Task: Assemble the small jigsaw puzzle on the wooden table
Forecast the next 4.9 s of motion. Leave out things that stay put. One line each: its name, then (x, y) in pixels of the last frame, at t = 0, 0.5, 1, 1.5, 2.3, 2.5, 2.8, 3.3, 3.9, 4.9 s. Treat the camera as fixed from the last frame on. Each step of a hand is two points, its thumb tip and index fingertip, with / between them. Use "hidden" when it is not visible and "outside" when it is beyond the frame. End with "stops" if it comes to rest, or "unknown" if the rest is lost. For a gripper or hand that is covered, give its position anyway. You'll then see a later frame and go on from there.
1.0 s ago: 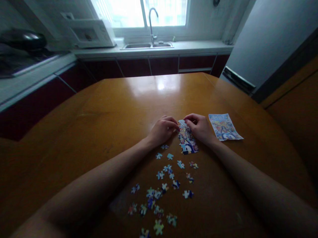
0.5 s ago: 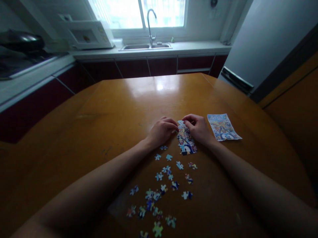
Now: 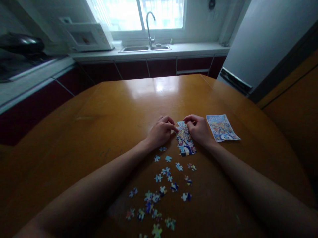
blue and white patterned jigsaw piece: (165, 171) (165, 171) (165, 171) (165, 171) (165, 171) (165, 171) (165, 171) (165, 171) (165, 172) (185, 117)
left hand: (171, 129)/(179, 132) (170, 128)/(179, 131) (169, 128)/(180, 130) (168, 127)/(178, 130) (165, 126)/(175, 124) (165, 126)/(173, 126) (163, 126)/(172, 126) (164, 125)/(171, 127) (165, 126)/(171, 127) (170, 122)/(173, 121)
right hand: (188, 121)/(183, 122) (188, 122)/(183, 123) (190, 125)/(182, 128) (189, 128)/(181, 132) (188, 123)/(182, 125) (188, 123)/(182, 122) (180, 124)/(178, 124) (174, 164)/(171, 171) (170, 168)/(168, 171) (187, 116)/(188, 116)

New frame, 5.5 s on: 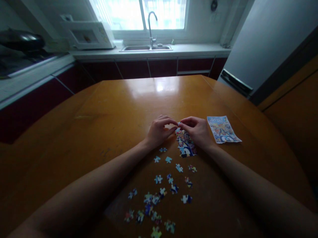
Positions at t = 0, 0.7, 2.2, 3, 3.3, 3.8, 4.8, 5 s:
left hand: (177, 127)/(178, 126) (175, 126)/(176, 126) (174, 129)/(179, 129) (172, 127)/(177, 130) stops
right hand: (179, 124)/(180, 123) (192, 115)/(189, 118) (188, 124)/(182, 125) (187, 124)/(180, 126) stops

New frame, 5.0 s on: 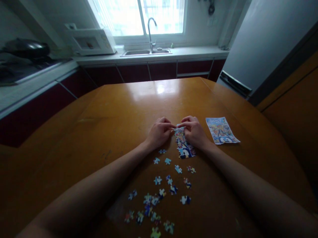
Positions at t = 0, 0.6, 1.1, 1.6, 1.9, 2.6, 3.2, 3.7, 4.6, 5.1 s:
light blue jigsaw piece: (157, 161) (157, 161) (153, 166) (174, 126) (178, 124) (175, 126) (175, 126) (176, 125) (176, 125) hidden
left hand: (169, 129)/(177, 129) (164, 124)/(171, 124) (163, 124)/(170, 124) (166, 125)/(172, 124) (172, 129)/(179, 127) (172, 128)/(178, 127) (173, 130)/(179, 129) (174, 129)/(179, 128) (169, 129)/(177, 128) (168, 129)/(177, 127)
right hand: (185, 127)/(177, 129) (156, 165)/(160, 161) (157, 164)/(157, 168) (177, 126)/(175, 127) (182, 125)/(179, 125) (188, 123)/(182, 124) (187, 124)/(182, 125) stops

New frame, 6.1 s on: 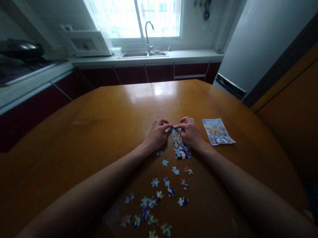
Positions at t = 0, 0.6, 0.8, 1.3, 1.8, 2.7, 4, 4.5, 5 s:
pale blue elongated jigsaw piece: (175, 171) (175, 171) (175, 171) (175, 171) (175, 171) hidden (174, 126) (169, 128) (168, 129)
right hand: (181, 128)/(173, 129) (182, 129)/(173, 128) (182, 129)/(173, 129) (183, 127)/(175, 126) (176, 133)/(171, 134) (177, 169)/(174, 173) (178, 124)/(176, 127) (180, 123)/(178, 127) (177, 130)/(172, 130)

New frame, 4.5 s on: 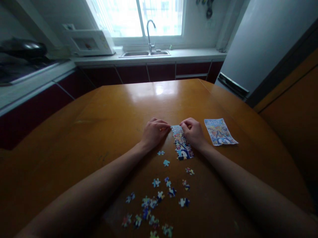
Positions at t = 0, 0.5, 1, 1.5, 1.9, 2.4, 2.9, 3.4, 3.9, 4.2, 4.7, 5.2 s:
left hand: (170, 127)/(171, 129) (170, 128)/(171, 129) (170, 129)/(172, 130) (167, 127)/(171, 128) (166, 126)/(171, 126) (167, 127)/(172, 129) (169, 129)/(173, 128) (169, 128)/(174, 128) (162, 125)/(169, 123) stops
right hand: (182, 123)/(180, 127) (178, 130)/(173, 130) (178, 130)/(173, 130) (179, 130)/(173, 130) (179, 130)/(174, 129) (179, 130)/(174, 130) (179, 130)/(174, 129) (179, 129)/(174, 129) (184, 127)/(178, 124) (182, 128)/(176, 128) (188, 125)/(181, 126) (187, 126)/(180, 127)

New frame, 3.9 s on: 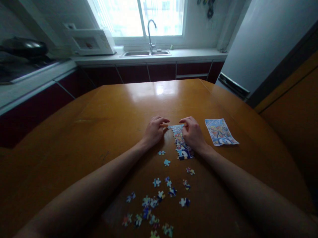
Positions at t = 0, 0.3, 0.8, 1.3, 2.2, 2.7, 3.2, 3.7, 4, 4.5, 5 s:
blue knobbed jigsaw piece: (157, 182) (157, 182) (157, 182) (157, 182) (157, 182) (157, 182) (156, 184) (158, 148) (178, 124) (175, 127) (176, 127)
left hand: (163, 125)/(170, 123) (162, 125)/(169, 124) (162, 126)/(170, 127) (162, 126)/(170, 126) (163, 126)/(172, 127) (162, 125)/(170, 126) (161, 125)/(169, 127) (162, 125)/(168, 127) (170, 127)/(173, 124) (176, 131)/(178, 126) (175, 130)/(176, 128)
right hand: (185, 127)/(178, 124) (183, 128)/(177, 128) (188, 125)/(182, 126) (187, 126)/(181, 126) (183, 128)/(175, 127) (159, 175)/(164, 176) (159, 180)/(160, 179) (161, 150)/(157, 148) (178, 125)/(178, 122) (177, 127)/(177, 125) (178, 126)/(178, 126)

